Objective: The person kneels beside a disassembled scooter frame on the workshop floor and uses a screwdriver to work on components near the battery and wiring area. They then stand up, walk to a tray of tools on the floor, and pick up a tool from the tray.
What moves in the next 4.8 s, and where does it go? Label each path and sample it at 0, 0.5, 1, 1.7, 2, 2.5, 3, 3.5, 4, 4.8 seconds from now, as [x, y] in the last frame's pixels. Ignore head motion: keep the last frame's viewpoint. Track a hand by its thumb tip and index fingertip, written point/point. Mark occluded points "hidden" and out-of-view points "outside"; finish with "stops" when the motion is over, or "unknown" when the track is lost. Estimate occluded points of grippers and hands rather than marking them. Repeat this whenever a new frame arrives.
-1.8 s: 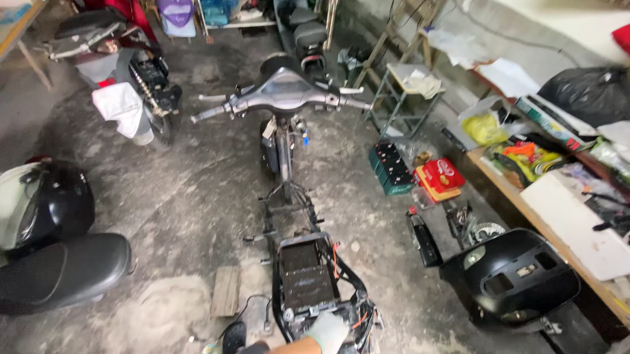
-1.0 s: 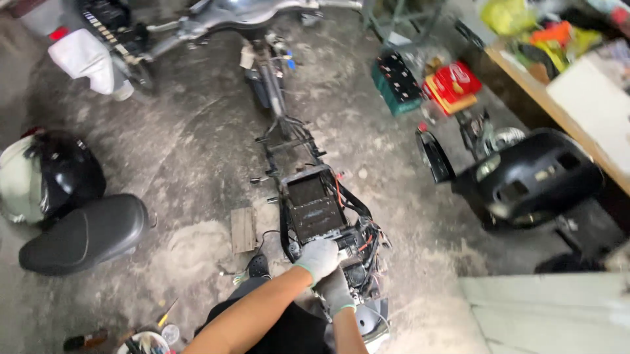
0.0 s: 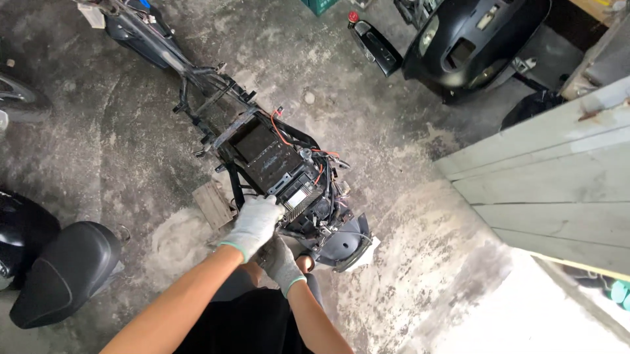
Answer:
yellow-and-black handled screwdriver: hidden [265, 222] [291, 188] [296, 184] [299, 184] [305, 183] [308, 183] [312, 182] [315, 181] hidden
left hand: [278, 220]/[272, 219] [265, 229]/[252, 228] [290, 197]/[284, 186] [295, 192]/[289, 183] [297, 195]/[292, 184] [299, 194]/[297, 184] [310, 193]/[305, 193] [314, 187]/[308, 180] [320, 183]/[311, 177] [299, 196]/[306, 184]
right hand: [276, 234]/[263, 236] [283, 233]/[272, 237] [295, 196]/[287, 193] [297, 194]/[292, 192] [297, 193]/[292, 190] [298, 192]/[292, 189] [316, 187]/[301, 174] [313, 176]/[311, 172] [316, 188]/[307, 180] [301, 188]/[298, 183]

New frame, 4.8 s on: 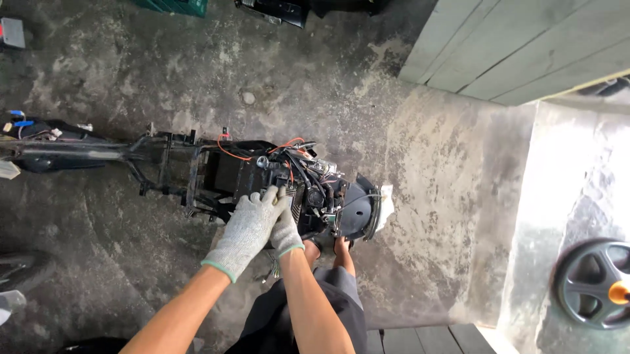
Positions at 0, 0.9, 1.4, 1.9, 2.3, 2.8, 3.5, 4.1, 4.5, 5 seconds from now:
yellow-and-black handled screwdriver: hidden hidden hidden hidden hidden hidden hidden hidden [209, 210] [259, 205]
left hand: [275, 212]/[274, 197] [287, 197]/[266, 194] [282, 206]/[272, 194] [278, 204]/[284, 197] [289, 193]/[285, 189] [286, 199]/[300, 190] [282, 184]/[283, 180] [248, 174]/[233, 177] [194, 211]/[189, 212] [257, 212]/[241, 207]
right hand: [282, 196]/[275, 194] [280, 203]/[284, 192] [300, 195]/[296, 192] [308, 192]/[298, 189] [287, 199]/[295, 187] [304, 194]/[303, 182] [297, 189]/[297, 180] [285, 190]/[293, 188] [296, 201]/[301, 197] [300, 243]/[303, 238]

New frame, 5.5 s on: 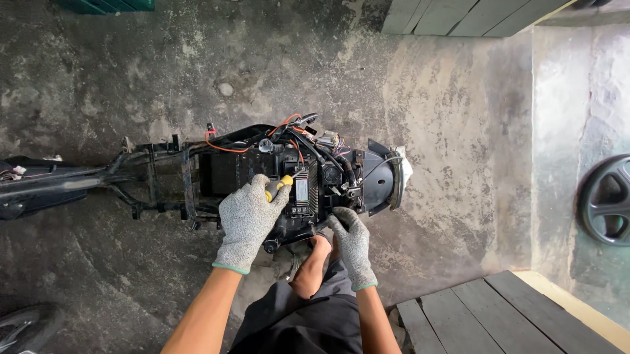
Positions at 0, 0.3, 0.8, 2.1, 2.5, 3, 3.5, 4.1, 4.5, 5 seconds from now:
yellow-and-black handled screwdriver: [286, 181] [289, 180] [299, 177] hidden hidden [314, 169] [317, 164] [312, 169] [315, 169] [299, 174]
left hand: [288, 188]/[268, 187] [291, 189]/[270, 187] [303, 188]/[282, 183] [304, 191]/[305, 186] [298, 186]/[296, 185] [306, 177]/[302, 166] [315, 174]/[308, 172] [320, 164]/[297, 154] [314, 184]/[303, 174] [300, 186]/[282, 188]
right hand: [333, 219]/[335, 211] [328, 219]/[330, 211] [330, 217]/[331, 211] [323, 257]/[315, 260] [313, 219]/[303, 206] [289, 177]/[283, 170] [295, 175]/[282, 180] [297, 175]/[290, 182] [302, 166]/[291, 178] [295, 168]/[283, 183]

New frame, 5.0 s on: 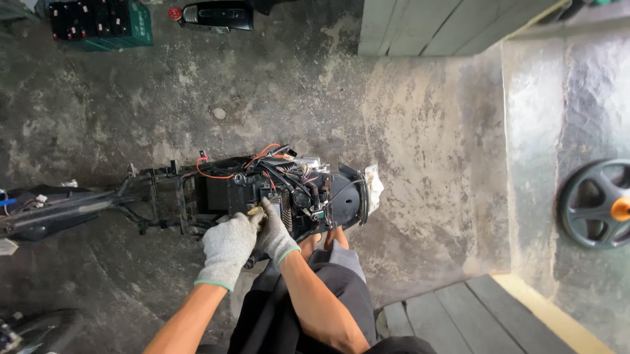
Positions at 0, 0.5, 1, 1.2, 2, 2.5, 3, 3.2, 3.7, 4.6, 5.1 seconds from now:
yellow-and-black handled screwdriver: [256, 210] [258, 215] [257, 214] [257, 213] [255, 211] [263, 216] [263, 210] [263, 213] [256, 218] [251, 205] [196, 235]
left hand: [256, 221]/[242, 223] [258, 223]/[246, 219] [258, 219]/[246, 223] [266, 235]/[251, 219] [263, 218]/[246, 231] [261, 222]/[245, 239] [263, 220]/[246, 237] [263, 232]/[247, 219] [256, 231]/[245, 216] [254, 210]/[234, 213] [165, 251]/[174, 255]
right hand: [264, 199]/[252, 212] [268, 197]/[257, 209] [272, 197]/[262, 211] [272, 197]/[262, 211] [274, 198]/[260, 205] [271, 204]/[258, 208] [273, 203]/[259, 205] [271, 205]/[258, 212] [267, 208]/[260, 220] [273, 205]/[282, 200] [272, 202]/[282, 197]

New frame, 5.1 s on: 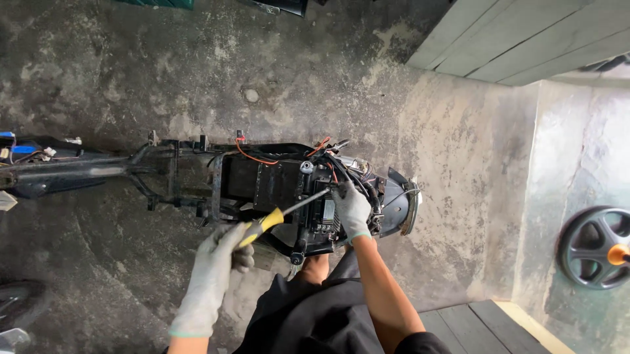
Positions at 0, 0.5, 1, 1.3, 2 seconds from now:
yellow-and-black handled screwdriver: [276, 216] [294, 300] [300, 285] [289, 287] [295, 325]
left hand: [245, 230]/[247, 236] [321, 320]/[320, 306] [325, 305]/[328, 305] [315, 302]/[317, 299] [324, 330]/[323, 326]
right hand: [333, 194]/[342, 190] [339, 254]/[339, 258] [325, 321]/[326, 296] [319, 324]/[324, 311] [363, 290]/[358, 287]

